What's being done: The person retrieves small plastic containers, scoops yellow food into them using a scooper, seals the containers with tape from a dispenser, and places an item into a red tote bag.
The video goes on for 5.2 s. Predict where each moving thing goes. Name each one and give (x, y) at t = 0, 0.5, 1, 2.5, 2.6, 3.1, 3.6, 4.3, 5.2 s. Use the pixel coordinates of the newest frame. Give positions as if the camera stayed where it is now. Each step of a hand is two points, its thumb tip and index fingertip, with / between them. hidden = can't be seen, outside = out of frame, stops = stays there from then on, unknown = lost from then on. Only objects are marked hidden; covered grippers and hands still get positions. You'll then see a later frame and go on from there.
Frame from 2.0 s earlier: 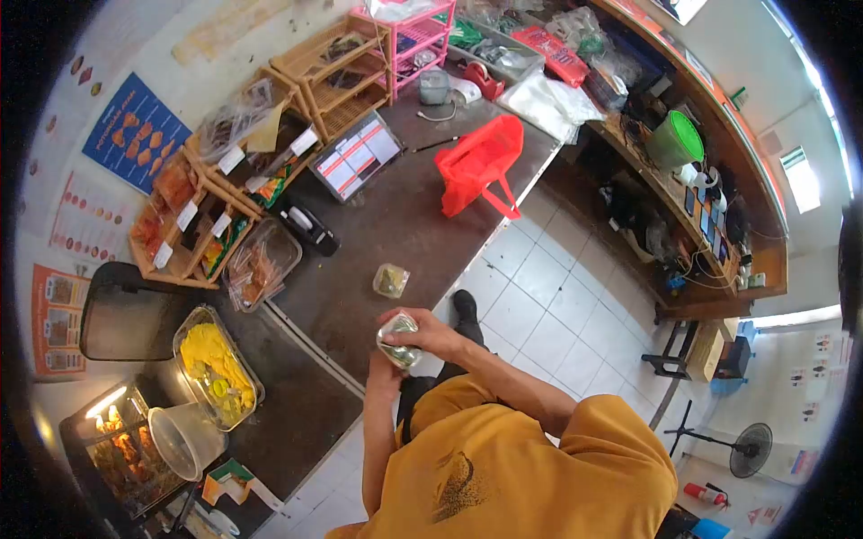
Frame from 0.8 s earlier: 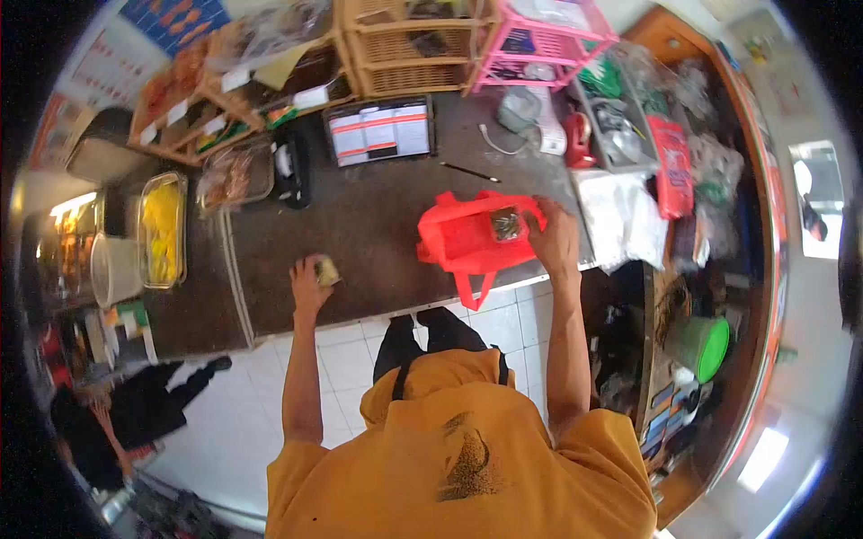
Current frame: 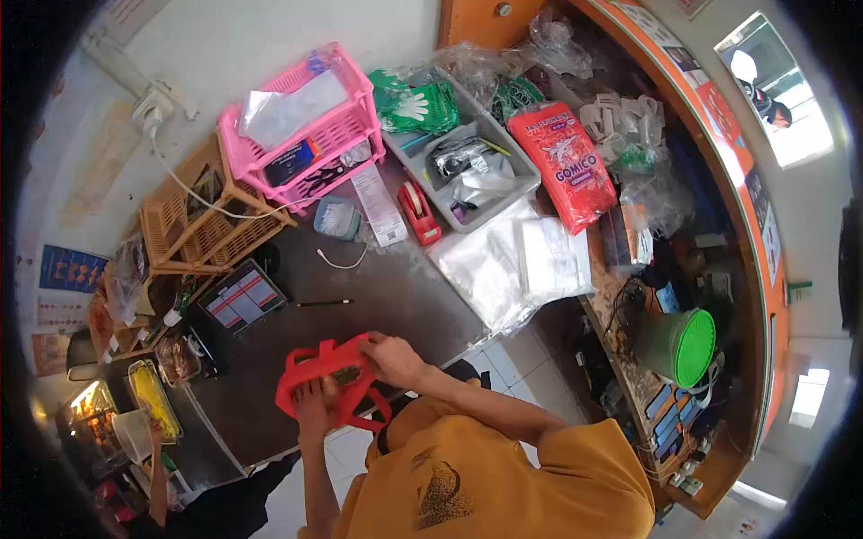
bunch of dark plastic spoons: (456, 156) (456, 156) (447, 145) (466, 115) (468, 113) (462, 118) (485, 109) (510, 116) hidden
plastic spoon: hidden hidden hidden hidden hidden hidden (454, 119) hidden (398, 303)
left hand: (330, 405)/(315, 376) (326, 414)/(309, 393) (383, 258)/(379, 242) (447, 128)/(449, 129) (446, 123)/(448, 129) (448, 127)/(445, 117) (452, 114)/(446, 107) (455, 122)/(443, 117) (409, 311)/(400, 301)
right hand: (368, 362)/(364, 351) (462, 145)/(459, 135) (458, 141)/(460, 135) (459, 121)/(458, 124) (461, 120)/(460, 123) (456, 124)/(457, 122) (468, 120)/(467, 122) (511, 111)/(511, 123) (418, 309)/(409, 288)

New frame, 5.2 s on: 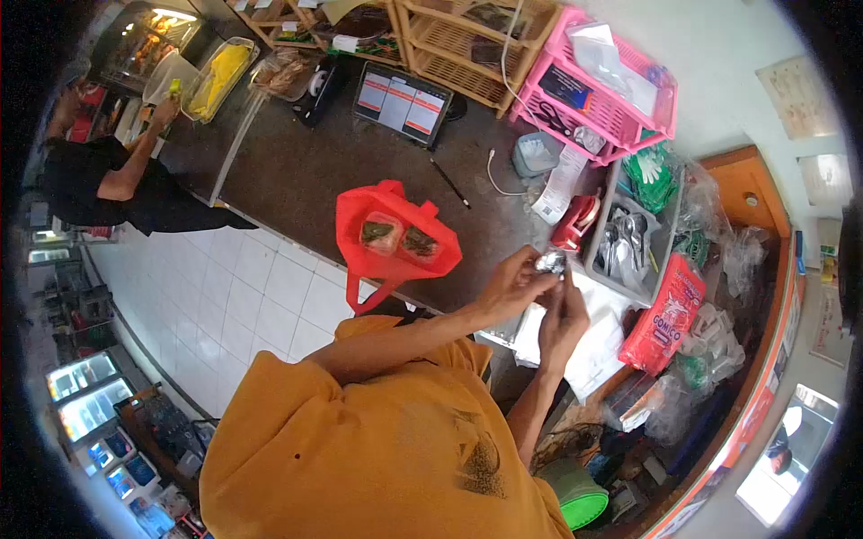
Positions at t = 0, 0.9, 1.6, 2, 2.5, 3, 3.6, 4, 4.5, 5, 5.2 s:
red tote bag: (395, 239) (401, 242) (399, 234) (403, 234) (394, 237) (391, 237) (397, 230) (406, 224) (379, 273) (374, 237) (383, 239)
small plastic container of yellowish food: (380, 234) (380, 234) (392, 207) (397, 213) (381, 229) (383, 232) hidden hidden hidden hidden hidden
left hand: (551, 278)/(551, 264) (350, 251)/(347, 236) (353, 192)/(365, 194) (372, 203)/(379, 200) (320, 198)/(330, 184) (351, 243)/(353, 191) (398, 229)/(396, 205) (402, 254)/(407, 219) (364, 263)/(375, 243) (278, 174)/(298, 209) (265, 240)/(285, 285)
right hand: (559, 285)/(568, 266) (373, 261)/(374, 261) (437, 250)/(443, 243) (444, 253)/(447, 250) (459, 271)/(468, 270) (419, 262)/(443, 228) (389, 236)/(404, 221) (374, 232)/(392, 221) (474, 264)/(456, 253) (416, 261)/(415, 222) (442, 269)/(399, 242)

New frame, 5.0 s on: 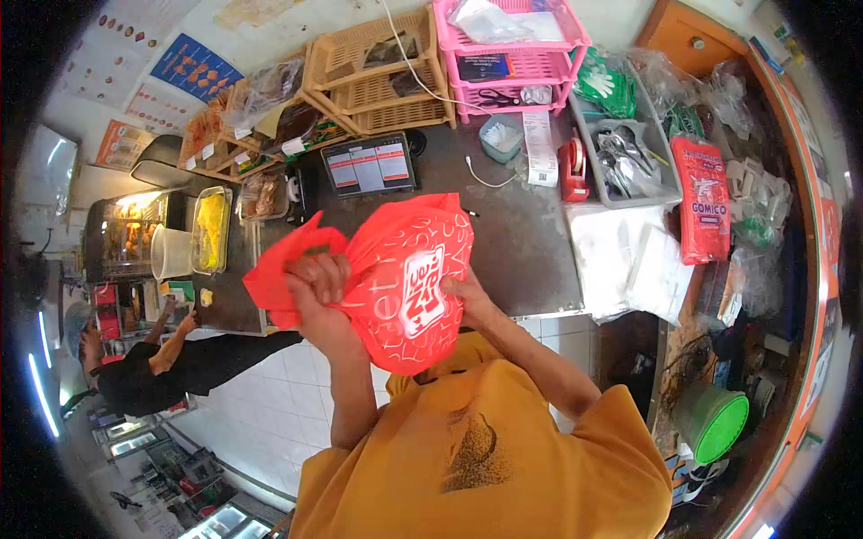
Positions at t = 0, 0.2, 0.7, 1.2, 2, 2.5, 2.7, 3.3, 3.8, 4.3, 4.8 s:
red tote bag: (398, 283) (408, 280) (455, 289) (471, 253) (476, 262) (476, 262) (474, 257) (475, 254) (481, 252) (483, 251) (492, 245)
white zip tie: hidden hidden hidden hidden hidden hidden hidden (483, 212) (486, 212) (502, 231) (470, 247)
left hand: (288, 272)/(317, 289) (295, 318)/(331, 347) (324, 226)/(334, 274) (455, 242)/(451, 240) (480, 263)/(478, 251) (489, 261)/(473, 250) (474, 254)/(467, 244) (489, 240)/(466, 227) (489, 236)/(474, 232) (486, 228)/(481, 234) (479, 228)/(479, 245)
right hand: (443, 283)/(428, 253) (468, 278)/(424, 277) (499, 285)/(491, 225) (511, 273)/(513, 245) (503, 119)/(501, 113) (504, 129)/(505, 132) (514, 129)/(514, 126) (510, 221)/(507, 215) (497, 224)/(495, 217) (517, 246)/(515, 241) (479, 297)/(472, 292)

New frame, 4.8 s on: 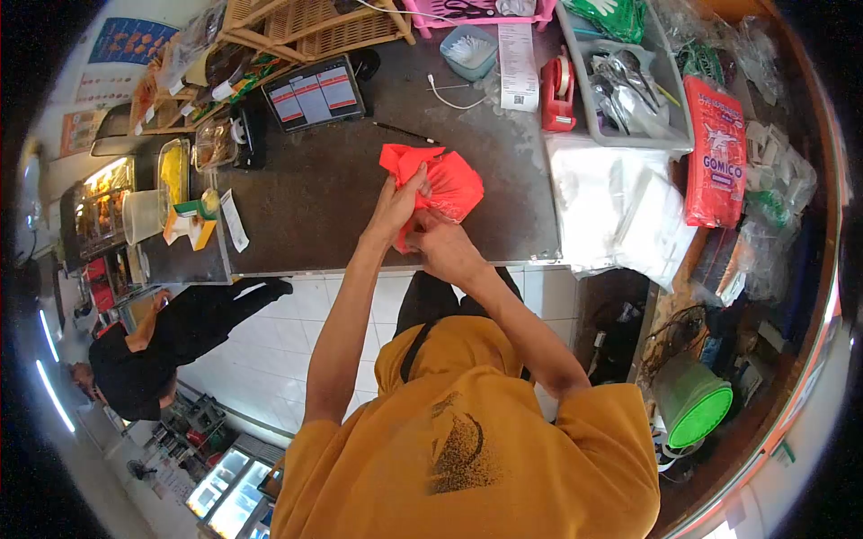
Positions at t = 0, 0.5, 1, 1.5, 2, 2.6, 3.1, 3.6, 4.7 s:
red tote bag: (438, 185) (429, 182) (429, 189) (426, 190) (420, 192) (414, 194) (412, 193) (408, 193) (396, 201)
white zip tie: (412, 186) (372, 206) (404, 180) (411, 192) (418, 206) (418, 204) (414, 206) (414, 205) hidden
left hand: (421, 164)/(422, 184) (420, 185)/(413, 183) (394, 200)/(402, 200) (388, 202)/(401, 203) (399, 213)/(404, 219) (396, 213)/(404, 220) (390, 216)/(402, 220) (396, 213)/(405, 216) (403, 218)/(395, 209)
right hand: (422, 247)/(414, 242) (416, 227)/(420, 217) (415, 227)/(422, 220) (419, 224)/(420, 214) (427, 219)/(427, 211) (429, 211)/(436, 204) (423, 213)/(429, 208) (425, 209)/(424, 198) (418, 195)/(402, 182)

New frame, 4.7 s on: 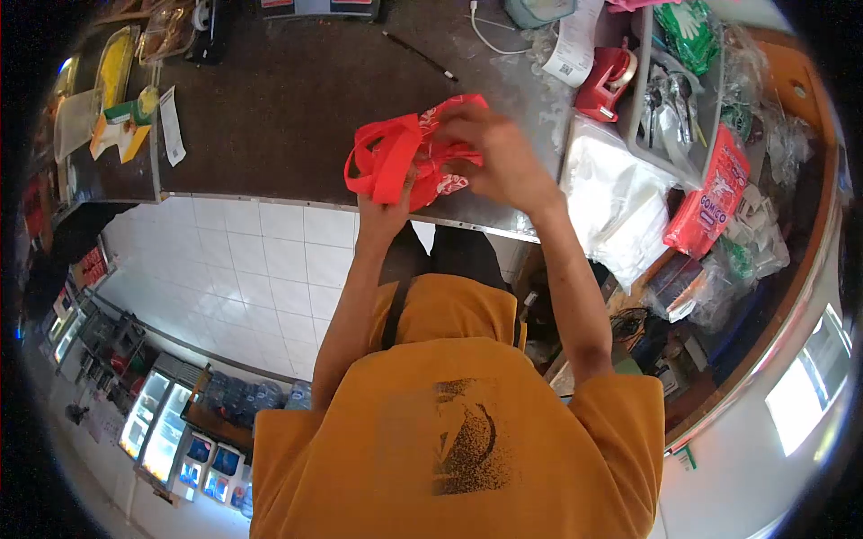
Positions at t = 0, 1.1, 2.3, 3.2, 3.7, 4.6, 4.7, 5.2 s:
red tote bag: (415, 151) (424, 147) (427, 142) (662, 375) (674, 356) (677, 311) stops
left hand: (414, 173)/(405, 158) (415, 176)/(407, 157) (407, 150)/(421, 116) (686, 314)/(685, 284) (704, 291)/(697, 282) (699, 264)/(694, 243) (678, 266)/(671, 246) (643, 354)/(640, 350)
right hand: (453, 155)/(439, 134) (448, 152)/(442, 128) (458, 191)/(476, 169) (676, 407)/(675, 408) (691, 381)/(688, 383) (701, 332)/(691, 334) (701, 332)/(693, 336) (578, 397)/(582, 386)

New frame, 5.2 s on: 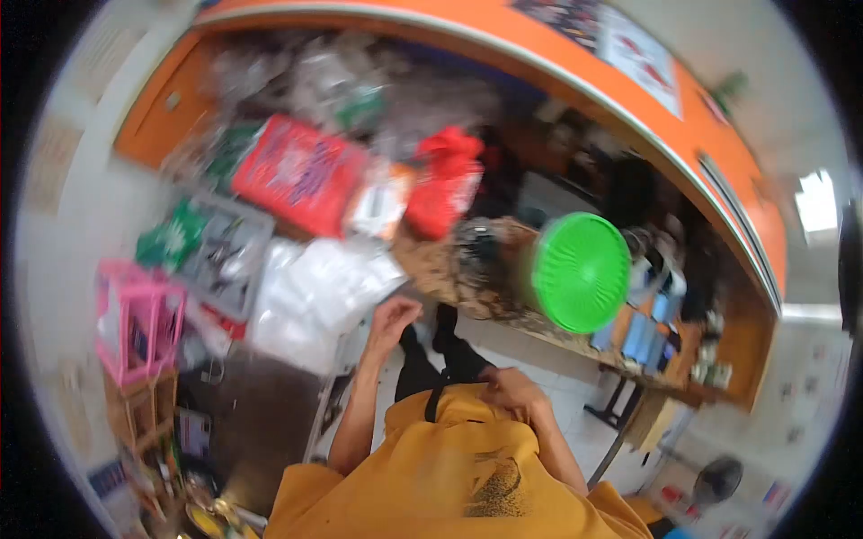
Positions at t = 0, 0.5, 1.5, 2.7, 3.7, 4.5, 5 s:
white plastic head strap: (661, 263) (661, 263) (673, 226) (655, 249) stops
left hand: (415, 310)/(417, 308) (577, 338)/(574, 334) (590, 342)/(560, 334) (554, 382)/(541, 376) (453, 451)/(444, 443) (440, 449)/(440, 443) (479, 311)/(483, 303)
right hand: (478, 392)/(481, 373) (645, 350)/(649, 342) (678, 259)/(684, 248) (610, 348)/(620, 330) (493, 415)/(488, 401) (490, 397)/(492, 386) (617, 304)/(629, 293)

